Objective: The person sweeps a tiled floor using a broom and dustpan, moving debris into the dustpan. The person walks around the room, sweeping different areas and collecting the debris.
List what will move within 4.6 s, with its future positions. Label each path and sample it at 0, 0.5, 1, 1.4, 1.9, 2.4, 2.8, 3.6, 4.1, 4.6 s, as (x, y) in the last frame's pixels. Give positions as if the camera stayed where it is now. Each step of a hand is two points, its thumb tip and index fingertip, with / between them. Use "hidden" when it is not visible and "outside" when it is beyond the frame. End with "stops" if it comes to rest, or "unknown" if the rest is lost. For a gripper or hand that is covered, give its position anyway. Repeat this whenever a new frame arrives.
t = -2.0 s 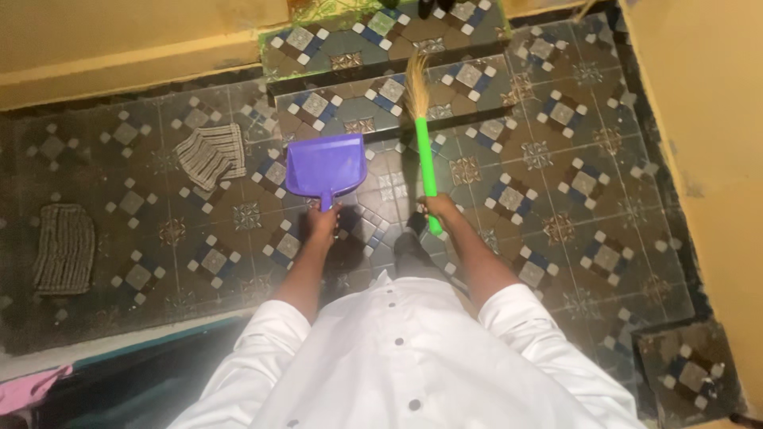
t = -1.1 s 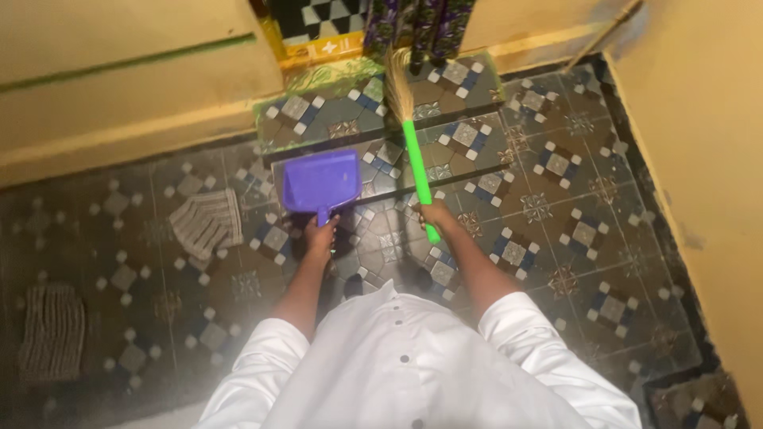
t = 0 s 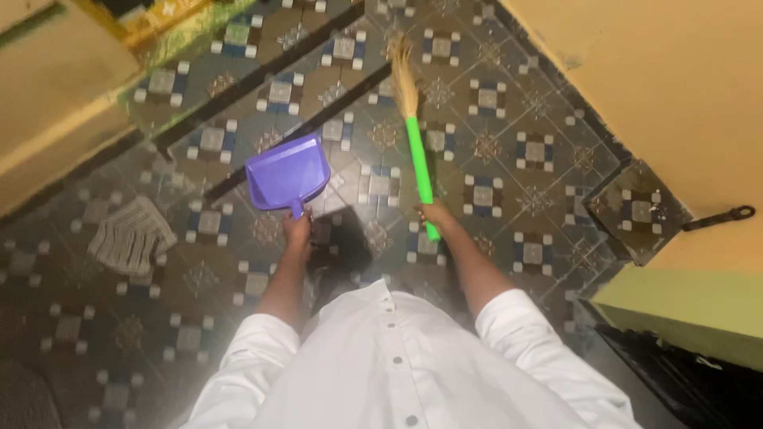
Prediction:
purple plastic dustpan: (288, 174) (319, 250) (363, 347) (428, 401) outside outside outside outside outside outside
grass broom with green handle: (415, 137) (438, 188) (482, 256) (531, 298) (585, 367) (601, 423) outside outside (635, 404) (643, 395)
left hand: (311, 211)/(300, 210) (344, 280)/(338, 282) (394, 374)/(386, 375) (460, 426)/(454, 428) outside outside outside outside outside outside
right hand: (413, 206)/(416, 210) (444, 252)/(448, 255) (489, 317)/(494, 318) (540, 352)/(545, 356) (594, 412)/(594, 414) outside outside outside outside outside

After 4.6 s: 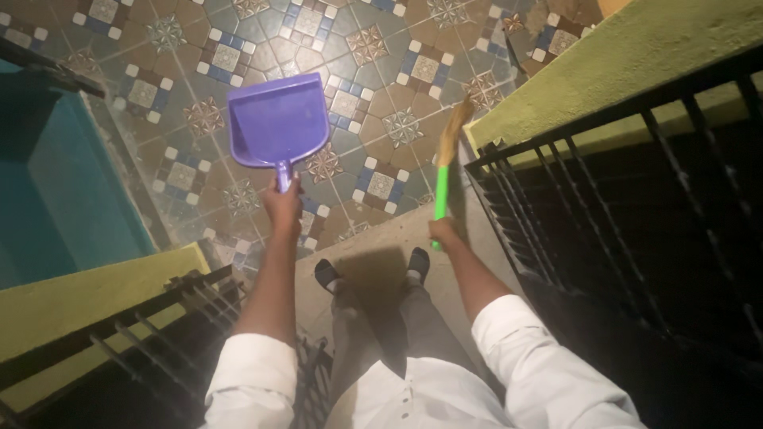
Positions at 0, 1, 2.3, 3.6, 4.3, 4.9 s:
purple plastic dustpan: (279, 124) (280, 151) (274, 158) (257, 140) (243, 132) (256, 159)
grass broom with green handle: (444, 174) (417, 229) (413, 139) (402, 166) (436, 161) (406, 193)
left hand: (298, 174)/(292, 172) (298, 203)/(289, 197) (294, 213)/(287, 205) (279, 188)/(266, 188) (271, 192)/(256, 190) (282, 207)/(270, 205)
right hand: (428, 221)/(432, 224) (402, 274)/(408, 273) (417, 225)/(428, 209) (398, 199)/(398, 203) (421, 200)/(420, 202) (408, 261)/(410, 253)

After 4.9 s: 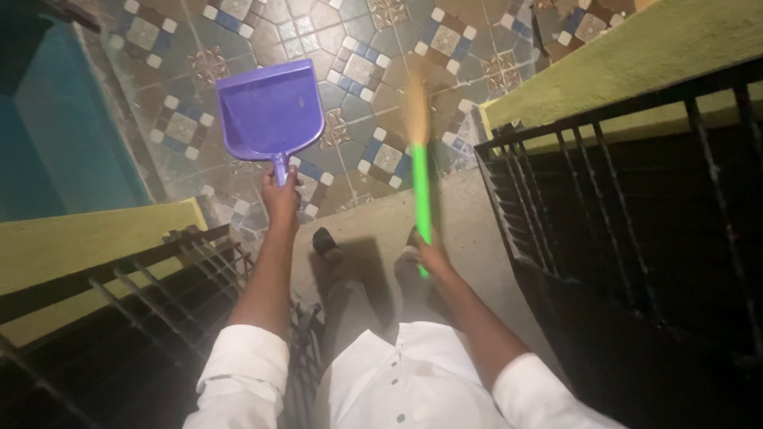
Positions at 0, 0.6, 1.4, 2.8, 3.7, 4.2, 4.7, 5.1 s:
purple plastic dustpan: (272, 114) (284, 103) (290, 118) (288, 117) (273, 11) (296, 14) stops
grass broom with green handle: (420, 167) (384, 102) (366, 100) (487, 80) (486, 12) (430, 40) outside outside
left hand: (295, 167)/(282, 165) (300, 159)/(288, 156) (305, 171)/(294, 168) (311, 171)/(298, 170) (296, 76)/(283, 79) (314, 73)/(301, 76) stops
right hand: (415, 235)/(417, 228) (391, 147)/(391, 148) (385, 149)/(386, 146) (473, 109)/(475, 111) (477, 72)/(480, 70) (430, 79)/(426, 88) (439, 60)/(443, 54) (505, 50)/(506, 55)

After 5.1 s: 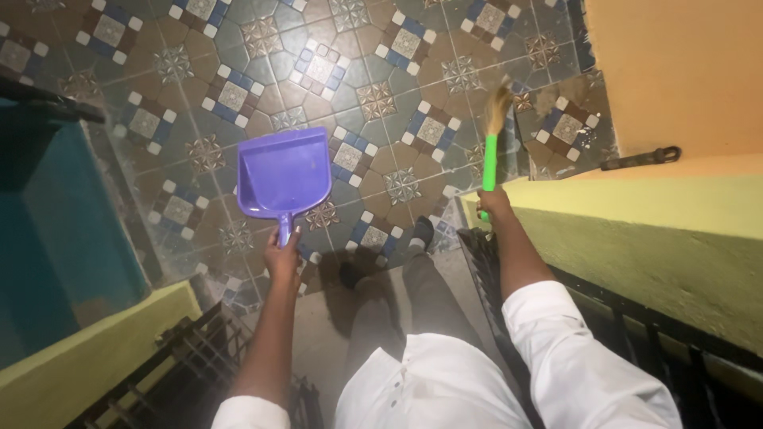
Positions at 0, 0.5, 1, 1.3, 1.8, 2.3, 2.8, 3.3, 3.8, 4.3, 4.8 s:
purple plastic dustpan: (284, 176) (288, 180) (314, 142) (307, 111) (303, 100) (285, 38) (276, 49) (293, 46) (308, 22) (315, 28) (336, 11)
grass broom with green handle: (491, 148) (440, 146) (420, 97) (505, 98) (445, 112) (404, 55) (483, 87) (400, 50) (506, 50) (438, 47) (477, 26)
left hand: (297, 232)/(283, 227) (305, 233)/(290, 228) (328, 198)/(314, 192) (329, 169)/(314, 165) (319, 151)/(309, 147) (297, 98)/(288, 93) (288, 106)/(280, 103) (301, 102)/(291, 94) (314, 82)/(303, 74) (320, 84)/(305, 76) (339, 68)/(329, 65)
right hand: (476, 190)/(478, 191) (431, 187)/(431, 191) (435, 159)/(436, 149) (494, 149)/(496, 144) (439, 155)/(437, 155) (419, 116)/(421, 114) (472, 118)/(471, 122) (405, 100)/(407, 106) (487, 97)/(488, 99) (429, 92)/(429, 93) (467, 92)/(469, 89)

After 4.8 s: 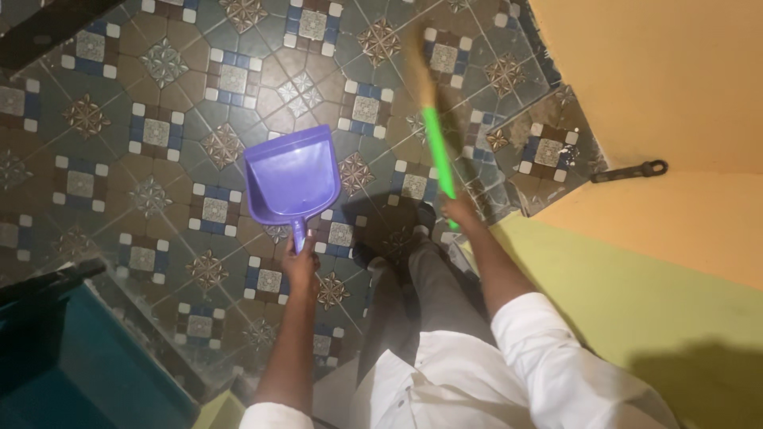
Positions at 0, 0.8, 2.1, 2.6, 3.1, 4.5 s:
purple plastic dustpan: (292, 179) (311, 178) (348, 155) (318, 155) (320, 139) (295, 110)
grass broom with green handle: (433, 125) (411, 130) (392, 110) (531, 113) (407, 103) (399, 113)
left hand: (312, 236)/(301, 227) (327, 237)/(316, 228) (359, 213)/(345, 204) (340, 208)/(331, 203) (338, 193)/(329, 187) (324, 183)/(312, 178)
right hand: (440, 193)/(441, 184) (428, 187)/(429, 181) (413, 170)/(416, 152) (512, 170)/(516, 163) (412, 153)/(418, 153) (420, 156)/(424, 156)

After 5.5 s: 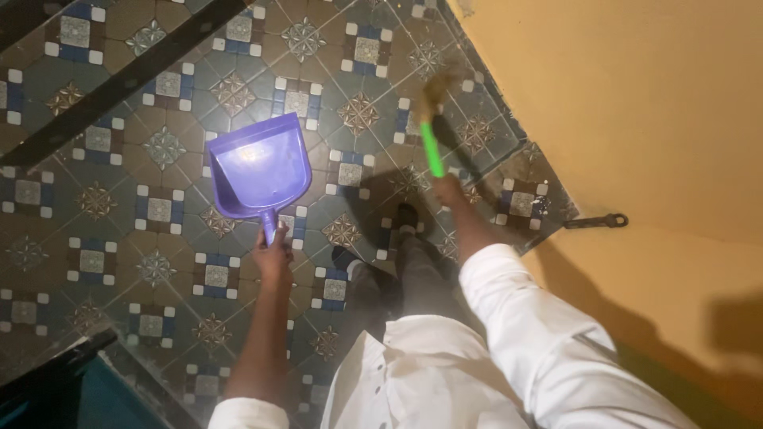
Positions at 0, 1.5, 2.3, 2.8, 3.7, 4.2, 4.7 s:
purple plastic dustpan: (260, 170) (244, 181) (247, 186) (205, 99) (213, 158) (152, 94) (160, 105)
grass broom with green handle: (428, 133) (307, 133) (386, 89) (318, 92) (311, 97) (396, 19) (324, 53)
left hand: (285, 227)/(277, 221) (276, 234)/(262, 230) (277, 234)/(269, 234) (246, 159)/(234, 156) (245, 203)/(237, 204) (189, 148)/(182, 149) (202, 151)/(192, 152)
right hand: (430, 175)/(433, 185) (353, 179)/(353, 173) (384, 133)/(390, 135) (371, 139)/(375, 145) (348, 135)/(354, 140) (416, 75)/(421, 85) (343, 101)/(350, 107)

